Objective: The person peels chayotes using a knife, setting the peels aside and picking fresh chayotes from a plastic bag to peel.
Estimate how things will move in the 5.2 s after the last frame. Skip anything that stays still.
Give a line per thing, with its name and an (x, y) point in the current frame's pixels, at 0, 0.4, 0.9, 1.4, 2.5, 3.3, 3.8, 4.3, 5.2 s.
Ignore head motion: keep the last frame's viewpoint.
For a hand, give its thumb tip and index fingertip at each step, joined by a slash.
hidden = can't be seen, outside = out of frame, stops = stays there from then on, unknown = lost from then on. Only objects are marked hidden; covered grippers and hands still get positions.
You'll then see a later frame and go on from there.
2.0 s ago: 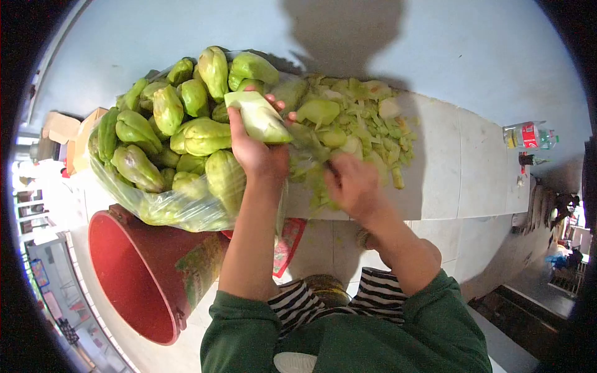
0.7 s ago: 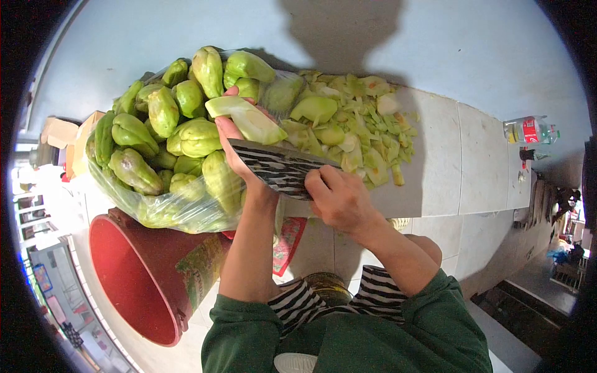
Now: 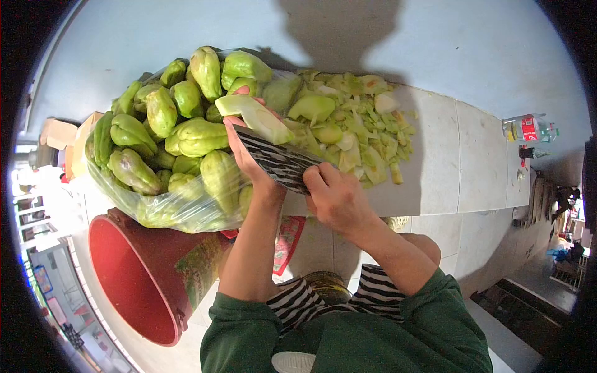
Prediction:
black patterned cleaver knife: (278, 163) (278, 161) (278, 158) (279, 154) (303, 123) (329, 134) (361, 113) (342, 129) (339, 131)
pale green chayote half: (255, 118) (258, 119) (266, 119) (272, 120) (288, 112) (290, 127) (281, 118) (285, 125) (295, 128)
left hand: (220, 122)/(242, 91) (227, 120)/(243, 94) (241, 117)/(254, 92) (252, 120)/(258, 95) (289, 113)/(285, 84) (284, 152)/(302, 95) (273, 128)/(295, 87) (265, 129)/(288, 93) (270, 131)/(293, 93)
right hand: (308, 189)/(309, 178) (312, 192)/(309, 180) (309, 186)/(310, 176) (312, 185)/(311, 175) (318, 164)/(325, 158) (345, 155)/(342, 135) (366, 129)/(376, 134) (352, 138)/(361, 146) (344, 141)/(356, 156)

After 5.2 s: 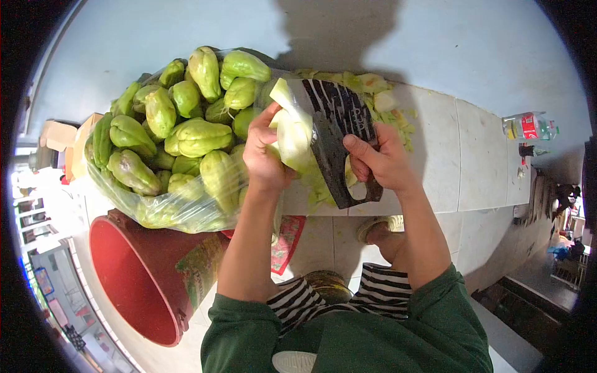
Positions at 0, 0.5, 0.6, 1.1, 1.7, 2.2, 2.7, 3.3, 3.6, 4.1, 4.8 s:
black patterned cleaver knife: (338, 131) (338, 126) (336, 120) (335, 118) (391, 103) (350, 96) (350, 93) (350, 94) (381, 89) (312, 132) (369, 95)
pale green chayote half: (293, 128) (298, 131) (302, 130) (298, 115) (275, 117) (280, 120) (291, 127) (291, 127) (295, 136) (284, 117) (279, 118)
left hand: (268, 131)/(291, 93) (278, 131)/(296, 98) (284, 131)/(301, 99) (300, 125)/(302, 96) (242, 101)/(278, 86) (255, 99)/(290, 86) (269, 103)/(297, 96) (283, 122)/(300, 100) (286, 128)/(315, 113) (297, 129)/(288, 105) (270, 114)/(277, 98)
right hand: (343, 141)/(355, 155) (338, 140)/(349, 153) (339, 130)/(349, 146) (338, 132)/(344, 147) (399, 98)/(398, 109) (328, 131)/(348, 121) (334, 127)/(353, 118) (340, 126)/(360, 123) (356, 108)/(377, 104) (339, 158)/(345, 143) (357, 115)/(369, 113)

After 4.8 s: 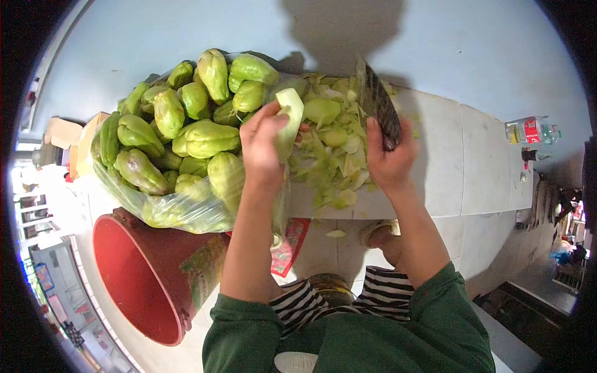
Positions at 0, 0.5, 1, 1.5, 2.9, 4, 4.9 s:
black patterned cleaver knife: (376, 101) (350, 102) (348, 108) (356, 106) (351, 111) (346, 117) (345, 118)
pale green chayote half: (288, 121) (279, 126) (294, 117) (294, 118) (297, 120) (252, 127) (245, 124)
left hand: (280, 117)/(287, 101) (265, 107)/(278, 92) (277, 113)/(275, 93) (278, 113)/(271, 95) (274, 113)/(272, 97) (245, 113)/(268, 93) (232, 110)/(263, 92)
right hand: (364, 120)/(375, 117) (357, 123)/(368, 123) (352, 126)/(364, 127) (364, 133)/(368, 111) (363, 137)/(362, 112) (365, 146)/(360, 126) (360, 152)/(358, 128)

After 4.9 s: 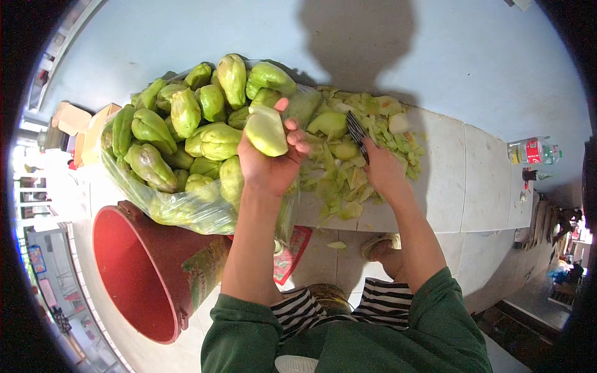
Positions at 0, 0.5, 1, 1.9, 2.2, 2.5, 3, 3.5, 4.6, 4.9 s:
black patterned cleaver knife: (357, 132) (382, 123) (410, 126) (420, 129) (423, 129) (417, 130) (361, 156) (356, 158) (364, 143) (367, 140)
pale green chayote half: (266, 131) (190, 142) hidden hidden hidden hidden hidden hidden hidden hidden
pale green chayote half: (328, 124) (328, 124) (328, 124) (341, 121) (337, 131) (332, 108) (305, 122) (299, 123) (325, 132) (328, 134)
left hand: (254, 116)/(285, 101) (171, 147)/(179, 131) (163, 283)/(161, 279) (345, 136)/(341, 114) (348, 146)/(334, 121) (314, 99)/(327, 94) (275, 103)/(309, 96) (268, 105)/(305, 92) (305, 111)/(329, 107) (307, 114)/(327, 108)
right hand: (369, 166)/(369, 143) (390, 148)/(391, 125) (413, 148)/(419, 127) (420, 151)/(426, 131) (422, 151)/(430, 132) (418, 150)/(424, 137) (375, 158)/(375, 169) (369, 163)/(370, 178) (372, 153)/(372, 172) (376, 149)/(377, 173)

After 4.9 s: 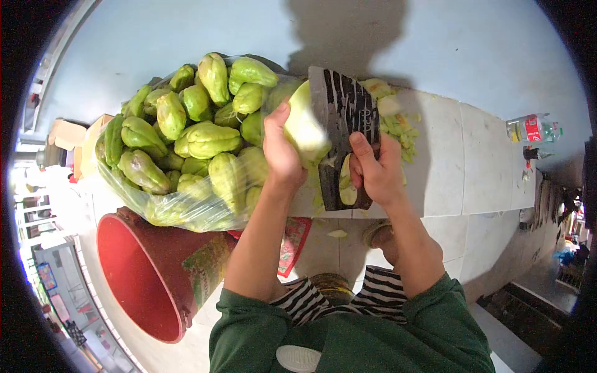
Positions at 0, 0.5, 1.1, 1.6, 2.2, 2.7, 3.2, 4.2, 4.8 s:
black patterned cleaver knife: (344, 125) (347, 126) (353, 122) (287, 166) (291, 161) (291, 157) (291, 153) (292, 147) (293, 144)
pale green chayote half: (306, 122) (310, 125) (264, 111) (264, 116) (266, 113) (278, 115) (280, 116) (291, 119) (297, 121)
left hand: (279, 104)/(303, 96) (282, 107)/(302, 96) (228, 102)/(262, 81) (215, 114)/(253, 95) (216, 116)/(255, 94) (235, 115)/(272, 97) (238, 117)/(270, 98) (251, 112)/(283, 100) (257, 113)/(287, 102)
right hand: (354, 133)/(359, 158) (354, 136)/(359, 162) (348, 144)/(354, 149) (316, 191)/(322, 182) (320, 187)/(324, 179) unknown

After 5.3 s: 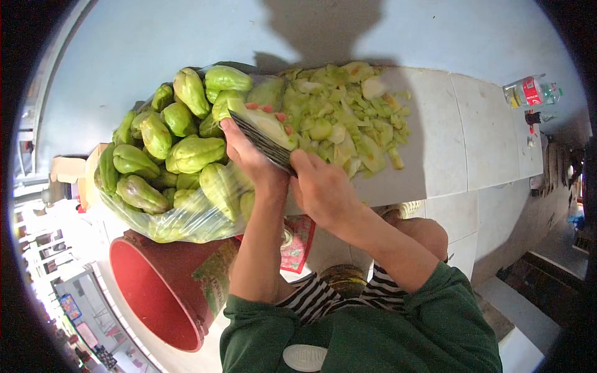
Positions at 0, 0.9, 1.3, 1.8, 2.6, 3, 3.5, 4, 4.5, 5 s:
black patterned cleaver knife: (264, 145) (303, 128) (322, 117) (313, 132) (317, 120) (315, 123) (314, 127) (311, 120) (309, 107) (259, 154)
pale green chayote half: (264, 124) (266, 132) (254, 128) (249, 132) (268, 134) (275, 135) (281, 141) (278, 135) (265, 125) (240, 120)
left hand: (221, 124)/(251, 107) (225, 111)/(255, 96) (217, 108)/(262, 98) (208, 111)/(248, 103) (229, 116)/(258, 100) (236, 115)/(265, 102) (247, 110)/(276, 109) (241, 107)/(275, 97) (226, 110)/(262, 102) (202, 132)/(230, 106)
right hand: (295, 176)/(297, 165) (322, 147)/(325, 126) (329, 128)/(336, 133) (322, 139)/(338, 152) (316, 134)/(333, 151) (320, 133)/(335, 150) (316, 137)/(336, 156) (312, 135)/(329, 153) (312, 132)/(323, 129) (297, 181)/(295, 170)

